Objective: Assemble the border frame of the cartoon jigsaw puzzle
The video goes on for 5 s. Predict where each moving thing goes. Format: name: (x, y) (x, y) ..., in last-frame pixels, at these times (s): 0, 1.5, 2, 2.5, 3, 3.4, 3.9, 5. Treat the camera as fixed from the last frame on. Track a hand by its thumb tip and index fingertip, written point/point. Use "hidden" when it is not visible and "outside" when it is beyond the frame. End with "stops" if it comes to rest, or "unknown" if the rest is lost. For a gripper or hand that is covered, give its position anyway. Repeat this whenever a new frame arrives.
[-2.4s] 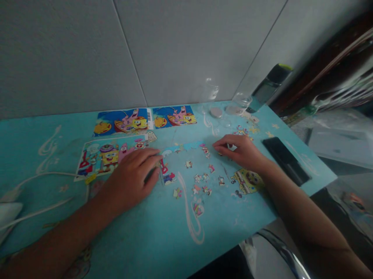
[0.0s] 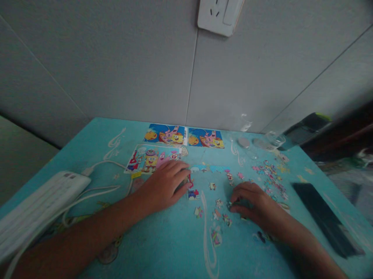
white patterned edge puzzle piece: (230, 205) (202, 195) stops
yellow and white puzzle piece: (213, 186) (213, 186) (213, 186) (212, 185) (219, 182) (222, 186) (222, 192) (221, 193)
left hand: (189, 185)/(193, 176) (195, 195)/(191, 174) (193, 194)/(191, 175) stops
right hand: (232, 209)/(234, 206) (212, 185)/(208, 188) (232, 185)/(226, 184) (217, 188)/(211, 185) (224, 185)/(217, 181) (226, 187)/(224, 188) (224, 191)/(227, 194) (245, 187)/(244, 189)

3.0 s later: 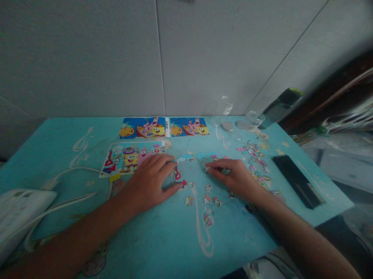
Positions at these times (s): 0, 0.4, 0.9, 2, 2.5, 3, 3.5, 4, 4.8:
yellow and white puzzle piece: (207, 168) (210, 172) (210, 178) stops
dark blue and white puzzle piece: (231, 195) (231, 195) (231, 195) (231, 195) (231, 195) (231, 195) (232, 193) (232, 190) (220, 193)
right hand: (211, 171)/(204, 168) (213, 172)/(212, 173) (212, 176)/(215, 178) (232, 169)/(231, 170) (228, 182)/(226, 178) (227, 181)/(225, 179) (234, 200)/(233, 191) (232, 195)/(231, 187) (225, 197)/(221, 197)

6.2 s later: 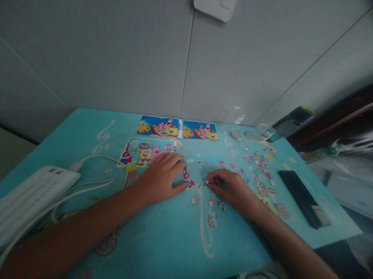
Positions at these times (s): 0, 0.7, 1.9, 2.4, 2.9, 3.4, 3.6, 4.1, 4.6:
right hand: (211, 185)/(207, 181) (219, 185)/(217, 182) (222, 179)/(215, 178) (225, 176)/(218, 174) (216, 184)/(209, 181) (214, 186)/(208, 184) (218, 186)/(211, 185) (219, 201)/(212, 199) (221, 200)/(211, 195)

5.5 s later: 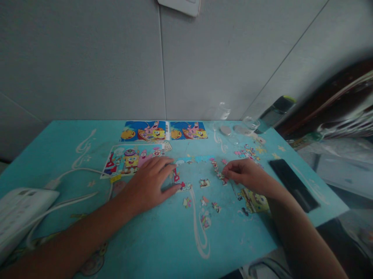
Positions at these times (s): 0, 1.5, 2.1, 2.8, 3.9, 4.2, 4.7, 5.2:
pale multicolored puzzle piece: (224, 181) (219, 182) (222, 183) (223, 182) (216, 179) (216, 179) (216, 179) hidden
right hand: (224, 173)/(225, 180) (221, 187)/(218, 181) (225, 186)/(222, 181) (225, 182)/(224, 179) (227, 169)/(224, 169) (227, 170)/(224, 170) (220, 180)/(215, 181) (217, 197)/(210, 195)

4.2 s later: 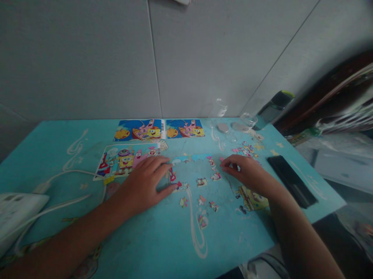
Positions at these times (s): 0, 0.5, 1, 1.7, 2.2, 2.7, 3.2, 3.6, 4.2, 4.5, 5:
dark multicolored puzzle piece: (214, 206) (214, 206) (214, 206) (214, 206) (214, 206) (214, 206) (214, 206) (213, 206) (210, 207) (205, 193) (198, 195)
right hand: (224, 168)/(222, 168) (217, 179)/(213, 179) (214, 196)/(207, 194) (205, 204)/(203, 200) (208, 202)/(202, 195) (205, 197)/(196, 193) (205, 201)/(199, 199) (218, 207)/(212, 204) (214, 212)/(210, 210) (207, 194)/(204, 194) (200, 196)/(198, 197)

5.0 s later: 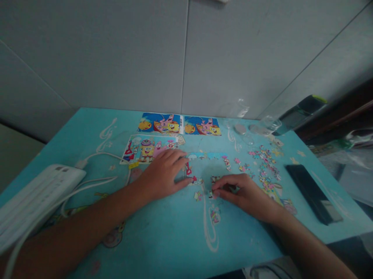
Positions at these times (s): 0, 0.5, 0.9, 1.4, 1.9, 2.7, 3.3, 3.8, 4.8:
dark multicolored puzzle piece: (213, 191) (197, 199) (202, 210) (202, 210) (202, 210) (202, 211) (203, 210) (203, 206) (204, 180)
right hand: (216, 193)/(213, 193) (197, 206)/(197, 197) (208, 194)/(197, 187) (215, 184)/(209, 179) (215, 182)/(211, 179) (204, 219)/(205, 209) (207, 215)/(201, 211) (208, 214)/(205, 207) (209, 186)/(207, 178)

